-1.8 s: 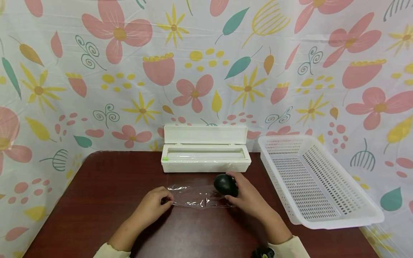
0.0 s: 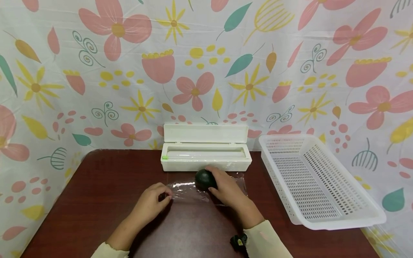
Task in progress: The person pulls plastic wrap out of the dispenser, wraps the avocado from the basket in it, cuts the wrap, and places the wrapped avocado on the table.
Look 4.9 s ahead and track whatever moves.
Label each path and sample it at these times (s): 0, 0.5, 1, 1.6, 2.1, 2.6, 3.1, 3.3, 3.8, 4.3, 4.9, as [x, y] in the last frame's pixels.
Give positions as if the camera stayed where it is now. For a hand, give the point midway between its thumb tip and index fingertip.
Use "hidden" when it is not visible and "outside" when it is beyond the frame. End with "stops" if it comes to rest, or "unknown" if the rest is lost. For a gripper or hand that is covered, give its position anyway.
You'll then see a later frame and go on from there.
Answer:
clear plastic wrap sheet: [200, 192] [200, 190] [200, 188] [200, 186] [200, 184] [200, 183] stops
left hand: [178, 197] [177, 198] [178, 197] [177, 192] [176, 191] [176, 191] [176, 190] [176, 189] [175, 183] [198, 179] [208, 180]
right hand: [214, 178] [212, 179] [211, 177] [208, 184] [211, 183] [212, 186] [214, 187] [214, 185] [213, 183] stops

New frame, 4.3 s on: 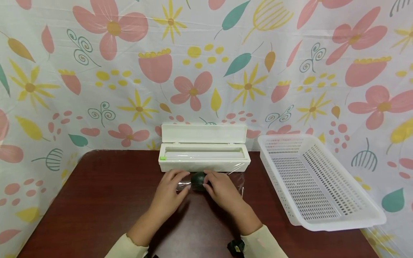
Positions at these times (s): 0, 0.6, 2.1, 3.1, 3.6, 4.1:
left hand: [197, 180] [207, 181] [208, 179] [208, 175] [207, 173] [206, 172]

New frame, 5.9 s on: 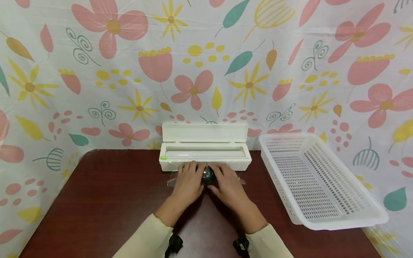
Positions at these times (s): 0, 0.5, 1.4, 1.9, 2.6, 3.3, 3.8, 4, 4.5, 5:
dark green avocado: [206, 176] [206, 173] [207, 171] [206, 170] [207, 162] [207, 157] [208, 155] [208, 155] [208, 152] [210, 149]
clear plastic wrap sheet: [206, 175] [206, 173] [207, 171] [206, 170] [207, 162] [207, 157] [208, 155] [208, 155] [208, 152] [210, 149]
left hand: [211, 174] [210, 172] [209, 171] [210, 169] [211, 162] [210, 155] [210, 153] [210, 153] [209, 150] [211, 148]
right hand: [215, 175] [214, 173] [215, 172] [216, 168] [219, 162] [218, 155] [218, 154] [218, 154] [218, 152] [221, 149]

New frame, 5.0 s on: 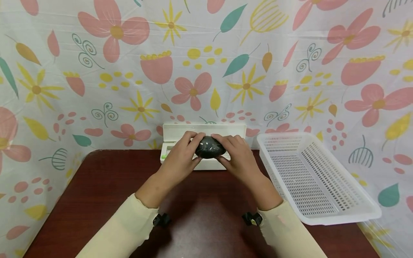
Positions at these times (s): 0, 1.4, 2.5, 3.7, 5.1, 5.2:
dark green avocado: [209, 148] [209, 174] [207, 187] [207, 186] [204, 182] [204, 180]
clear plastic wrap sheet: [209, 148] [208, 170] [206, 177] stops
left hand: [210, 147] [211, 176] [210, 189] [209, 188] [203, 186] [203, 183]
right hand: [220, 147] [220, 175] [218, 188] [218, 188] [210, 182] [210, 181]

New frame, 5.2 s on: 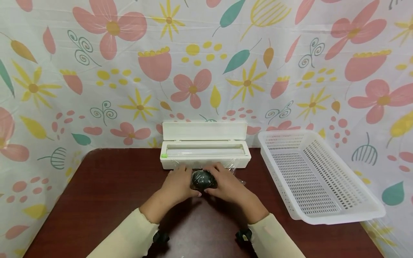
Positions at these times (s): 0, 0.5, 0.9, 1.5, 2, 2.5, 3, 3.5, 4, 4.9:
dark green avocado: [204, 179] [207, 178] [208, 175] [205, 172] [204, 168] [205, 166] [205, 161] [204, 156] stops
clear plastic wrap sheet: [205, 173] [207, 173] [207, 171] [206, 170] [205, 168] [205, 165] [205, 161] [204, 156] stops
left hand: [203, 182] [214, 177] [212, 173] [213, 172] [211, 167] [211, 164] [209, 161] [208, 157] [207, 154] [204, 152]
right hand: [211, 179] [213, 176] [214, 174] [216, 170] [214, 168] [215, 165] [215, 161] [216, 157] [216, 153] [216, 152]

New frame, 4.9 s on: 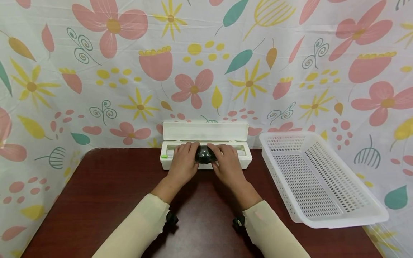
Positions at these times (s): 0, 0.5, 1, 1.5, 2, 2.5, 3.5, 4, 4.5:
dark green avocado: [205, 154] [205, 152] [207, 149] [207, 148] [208, 147] [208, 146] [211, 155] [211, 162] [211, 169]
clear plastic wrap sheet: [205, 154] [205, 152] [207, 150] [207, 149] [208, 148] [208, 147] [211, 155] [211, 161] [210, 166]
left hand: [204, 153] [204, 149] [208, 148] [208, 147] [208, 146] [208, 145] [210, 155] [211, 164] [212, 171]
right hand: [217, 153] [217, 150] [219, 147] [217, 148] [219, 147] [220, 147] [225, 156] [225, 164] [224, 170]

